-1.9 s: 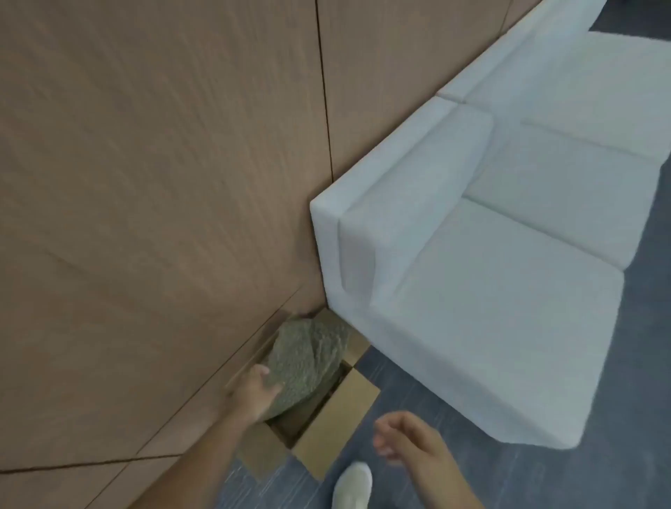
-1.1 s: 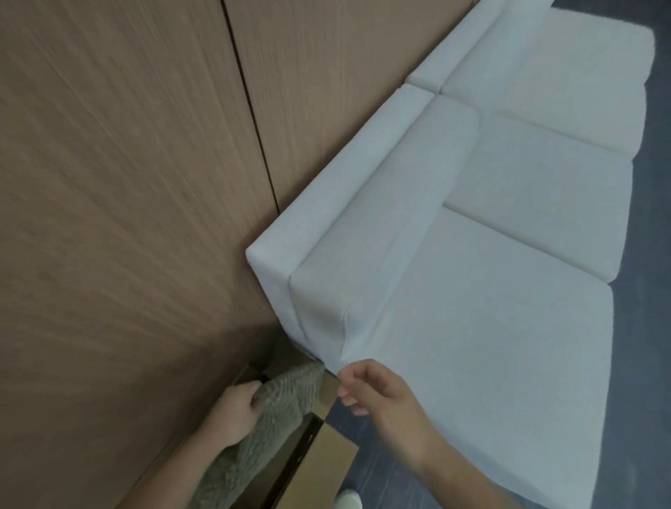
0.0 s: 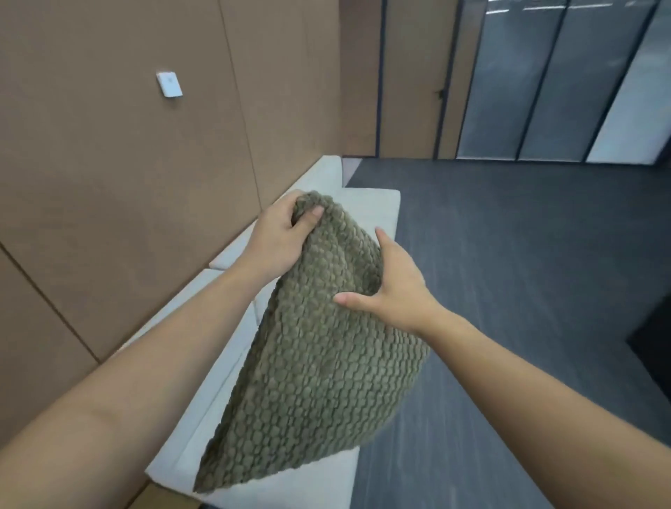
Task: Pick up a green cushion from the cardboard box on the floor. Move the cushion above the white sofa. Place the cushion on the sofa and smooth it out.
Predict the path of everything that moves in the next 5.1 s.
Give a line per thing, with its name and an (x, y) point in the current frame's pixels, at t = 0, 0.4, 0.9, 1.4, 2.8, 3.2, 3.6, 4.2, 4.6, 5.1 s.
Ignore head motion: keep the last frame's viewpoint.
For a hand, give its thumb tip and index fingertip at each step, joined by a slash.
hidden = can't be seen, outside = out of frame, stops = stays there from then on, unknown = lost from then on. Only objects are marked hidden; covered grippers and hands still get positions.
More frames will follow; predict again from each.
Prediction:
green woven cushion: (315, 357) (426, 233) (415, 205) (400, 190) (386, 140) (376, 133) (371, 133) (360, 146) (349, 164) (345, 169)
left hand: (321, 204)/(324, 208) (432, 151)/(429, 159) (406, 170)/(406, 174) (380, 172)/(384, 168) (371, 123)/(369, 128) (366, 121)/(366, 122) (361, 123)/(362, 123) (348, 134)/(347, 137) (342, 161)/(337, 162) (331, 161)/(328, 162)
right hand: (332, 294)/(377, 224) (434, 195)/(435, 192) (409, 192)/(408, 198) (393, 182)/(385, 190) (377, 131)/(376, 136) (370, 129)/(371, 133) (365, 130)/(366, 132) (352, 142)/(352, 144) (350, 164)/(339, 159) (341, 163)/(337, 159)

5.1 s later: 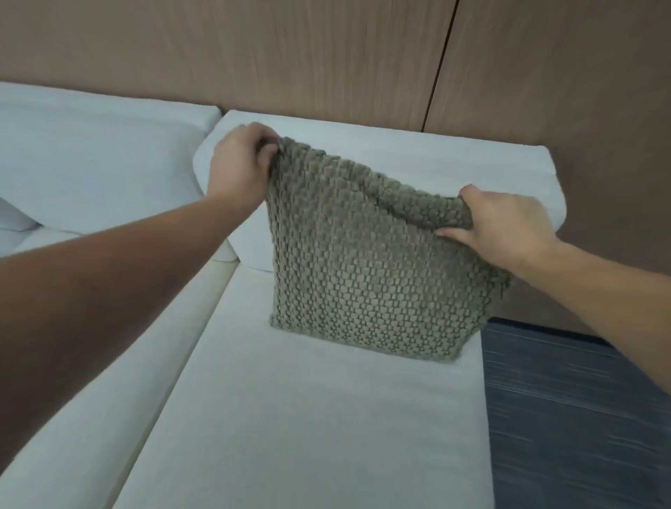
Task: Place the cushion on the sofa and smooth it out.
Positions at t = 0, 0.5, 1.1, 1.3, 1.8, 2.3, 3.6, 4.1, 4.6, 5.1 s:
green woven cushion: (375, 262) (382, 284) (382, 292) (375, 290) (373, 272) (380, 269) (379, 258) stops
left hand: (264, 141)/(271, 139) (324, 305)/(287, 279) (303, 275)/(272, 257) (306, 233)/(305, 223) (286, 289)/(260, 276) (307, 328)/(282, 320) (289, 322)/(293, 328) (290, 210)/(295, 213) (339, 213)/(332, 180) (313, 205)/(300, 169)
right hand: (436, 228)/(472, 202) (405, 241)/(426, 186) (369, 223)/(387, 189) (374, 204)/(378, 195) (341, 242)/(334, 205) (344, 247)/(322, 204) (355, 244)/(339, 195) (433, 218)/(451, 166) (420, 242)/(426, 194) (447, 232)/(472, 180)

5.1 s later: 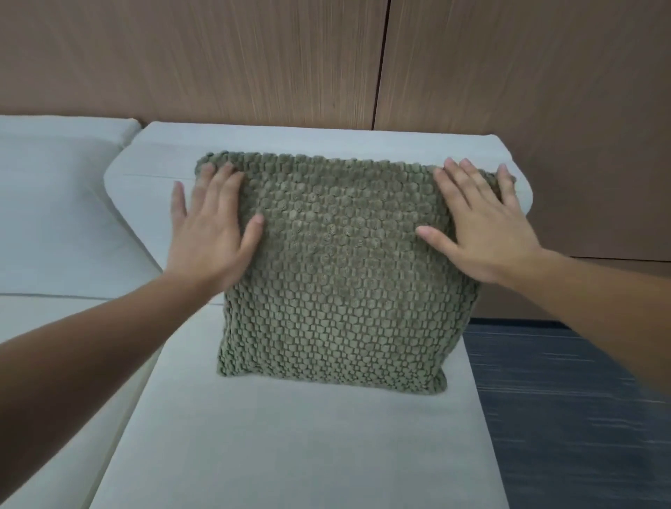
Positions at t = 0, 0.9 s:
left hand: (261, 214)/(241, 174) (313, 213)/(300, 178)
right hand: (420, 227)/(436, 168) (416, 205)/(425, 152)

